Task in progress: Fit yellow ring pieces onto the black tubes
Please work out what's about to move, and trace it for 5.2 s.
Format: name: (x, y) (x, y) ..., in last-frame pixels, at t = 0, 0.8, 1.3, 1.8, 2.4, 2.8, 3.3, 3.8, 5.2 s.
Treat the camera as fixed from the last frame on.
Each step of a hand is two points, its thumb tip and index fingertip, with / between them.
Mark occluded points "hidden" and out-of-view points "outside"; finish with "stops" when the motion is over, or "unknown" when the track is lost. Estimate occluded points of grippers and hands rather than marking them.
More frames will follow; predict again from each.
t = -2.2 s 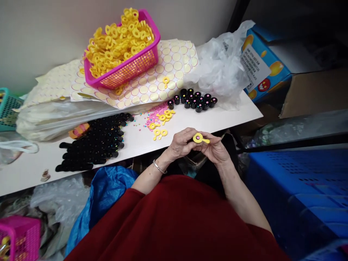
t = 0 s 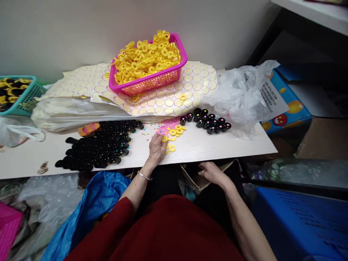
yellow ring piece: (172, 149) (172, 149) (177, 154) (180, 154) (210, 134) (212, 134) (208, 134) (207, 135) (188, 140)
black tube: (210, 130) (206, 136) (205, 137) (205, 137) (204, 138) (205, 139) (205, 141) (205, 140) (192, 147)
left hand: (166, 141)/(166, 139) (173, 148)/(173, 147) (170, 147)/(170, 147) (170, 145)/(171, 146) (202, 130)/(201, 134) (211, 128)/(206, 134) (210, 127)/(204, 134) (207, 128)/(201, 135) (194, 135)/(189, 145)
right hand: (200, 173)/(198, 171) (205, 137)/(207, 136) (178, 154)/(180, 153) (177, 158)/(179, 155) (204, 135)/(207, 133) (204, 134)/(206, 133) (207, 127)/(207, 133) (207, 127)/(207, 133) (190, 143)/(192, 135)

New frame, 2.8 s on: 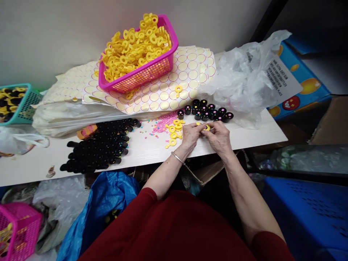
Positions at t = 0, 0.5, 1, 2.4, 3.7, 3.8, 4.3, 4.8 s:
yellow ring piece: (207, 128) (203, 128) (201, 129) (173, 138) (198, 178) (202, 185) (205, 194) (199, 202)
black tube: (203, 133) (204, 134) (204, 133) (190, 142) (199, 159) (201, 163) (203, 171) hidden
left hand: (209, 121)/(204, 127) (208, 119)/(203, 127) (205, 121)/(199, 128) (191, 129)/(187, 140) (205, 163)/(202, 154) (206, 169)/(204, 160) (209, 179)/(211, 164) (213, 194)/(215, 186)
right hand: (202, 127)/(205, 126) (205, 120)/(206, 126) (205, 119)/(205, 126) (188, 138)/(190, 130) (200, 156)/(203, 154) (199, 164)/(204, 156) (216, 158)/(206, 162) (207, 187)/(201, 170)

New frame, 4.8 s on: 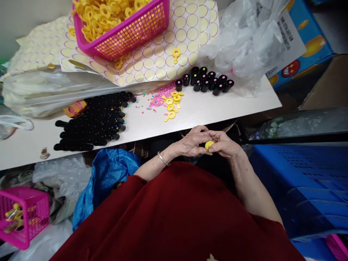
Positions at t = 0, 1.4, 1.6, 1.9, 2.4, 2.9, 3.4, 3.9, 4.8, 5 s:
yellow ring piece: hidden hidden hidden hidden (180, 104) (189, 105) (199, 106) (198, 106) (191, 111) (193, 112)
black tube: (179, 85) (179, 85) (179, 85) (179, 85) (178, 82) (182, 114) (189, 113) stops
left hand: (213, 155)/(214, 149) (162, 114)/(162, 114) (162, 112)/(163, 110) (167, 101)/(169, 99) (181, 85)/(178, 84) (184, 118)/(183, 112) (190, 117)/(191, 113) (193, 117)/(190, 114) (186, 110)/(188, 108) (188, 108)/(191, 113)
right hand: (208, 149)/(201, 137) (192, 138)/(190, 132) (193, 135)/(188, 130) (197, 141)/(196, 141) (178, 104)/(179, 104) (193, 109)/(192, 112) (204, 110)/(201, 114) (195, 107)/(196, 104) (187, 113)/(186, 110) (187, 113)/(187, 109)

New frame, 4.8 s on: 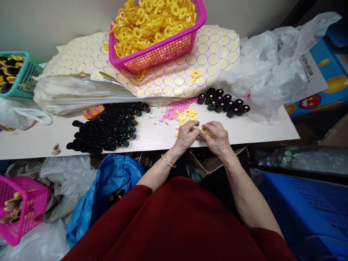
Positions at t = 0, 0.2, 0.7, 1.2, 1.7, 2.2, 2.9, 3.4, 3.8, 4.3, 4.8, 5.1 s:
yellow ring piece: (204, 130) (206, 131) (203, 132) (202, 133) (205, 128) (206, 128) (218, 153) (236, 185) (236, 184) (243, 188) (241, 203) (234, 195)
black tube: (200, 133) (202, 133) (202, 136) (203, 136) (201, 133) (202, 132) (215, 156) (235, 190) (236, 190) (244, 196) hidden hidden
left hand: (200, 129)/(202, 126) (201, 127)/(204, 132) (202, 125)/(204, 130) (203, 125)/(203, 129) (204, 124)/(203, 129) (206, 123)/(200, 130) (222, 162)/(217, 152) (240, 194)/(242, 182) (238, 187)/(239, 177) (244, 197)/(245, 181) (242, 217)/(245, 202) (238, 208)/(239, 195)
right hand: (200, 132)/(199, 128) (201, 132)/(200, 128) (203, 123)/(199, 127) (204, 123)/(202, 129) (200, 130)/(201, 128) (200, 128)/(202, 129) (220, 156)/(217, 150) (242, 186)/(232, 178) (247, 186)/(235, 180) (247, 210)/(237, 176) (239, 208)/(232, 187) (230, 194)/(221, 179)

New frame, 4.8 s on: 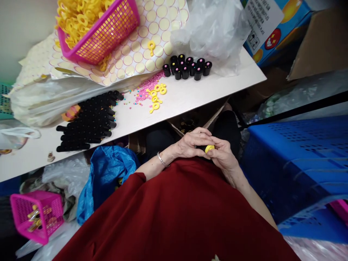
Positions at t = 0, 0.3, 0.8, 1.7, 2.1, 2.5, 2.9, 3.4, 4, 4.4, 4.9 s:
yellow ring piece: (209, 149) (204, 145) (190, 125) hidden hidden hidden hidden hidden hidden hidden hidden
yellow ring piece: (156, 106) (156, 106) (156, 106) (156, 106) (156, 106) (156, 106) (156, 106) (164, 100) (156, 104) stops
black tube: (198, 73) (198, 73) (198, 73) (196, 73) (186, 92) (165, 116) (156, 117) (162, 111) (161, 110) (162, 111) (163, 112)
left hand: (210, 159)/(215, 148) (206, 153)/(209, 144) (172, 122)/(169, 112) (157, 103)/(158, 102) (157, 108)/(158, 104) (165, 118)/(166, 111) (160, 118)/(155, 111) (166, 113)/(162, 106) (155, 109)/(157, 105) (157, 103)/(161, 104) (158, 102)/(160, 105)
right hand: (206, 152)/(202, 139) (199, 145)/(193, 136) (185, 128)/(185, 121) (190, 74)/(195, 69) (181, 92)/(186, 89) (159, 117)/(164, 114) (157, 104)/(164, 102) (169, 102)/(171, 103) (163, 107)/(166, 108) (160, 105)/(164, 110) (157, 99)/(162, 106)

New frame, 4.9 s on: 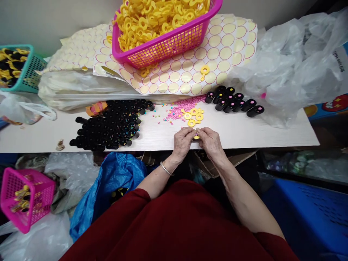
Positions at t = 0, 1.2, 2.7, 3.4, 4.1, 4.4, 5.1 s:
yellow ring piece: (196, 136) (214, 157) hidden hidden hidden hidden hidden
black tube: (196, 140) (211, 161) hidden hidden hidden hidden hidden
black tube: (209, 97) (209, 97) (210, 95) (193, 112) (204, 130) (208, 128) (205, 129)
yellow ring piece: hidden hidden hidden (199, 113) (218, 126) (220, 131) (211, 127)
yellow ring piece: hidden hidden hidden (198, 109) (216, 117) (221, 119) hidden
left hand: (196, 130)/(196, 133) (215, 165)/(216, 153) (216, 110)/(215, 107) (196, 115)/(193, 113) (204, 131)/(203, 129) (209, 131)/(207, 128) (207, 131)/(208, 127)
right hand: (196, 127)/(197, 134) (230, 168)/(215, 148) (211, 154)/(212, 155) (199, 117)/(199, 114) (215, 126)/(218, 129) (223, 124)/(224, 125) (208, 130)/(207, 123)

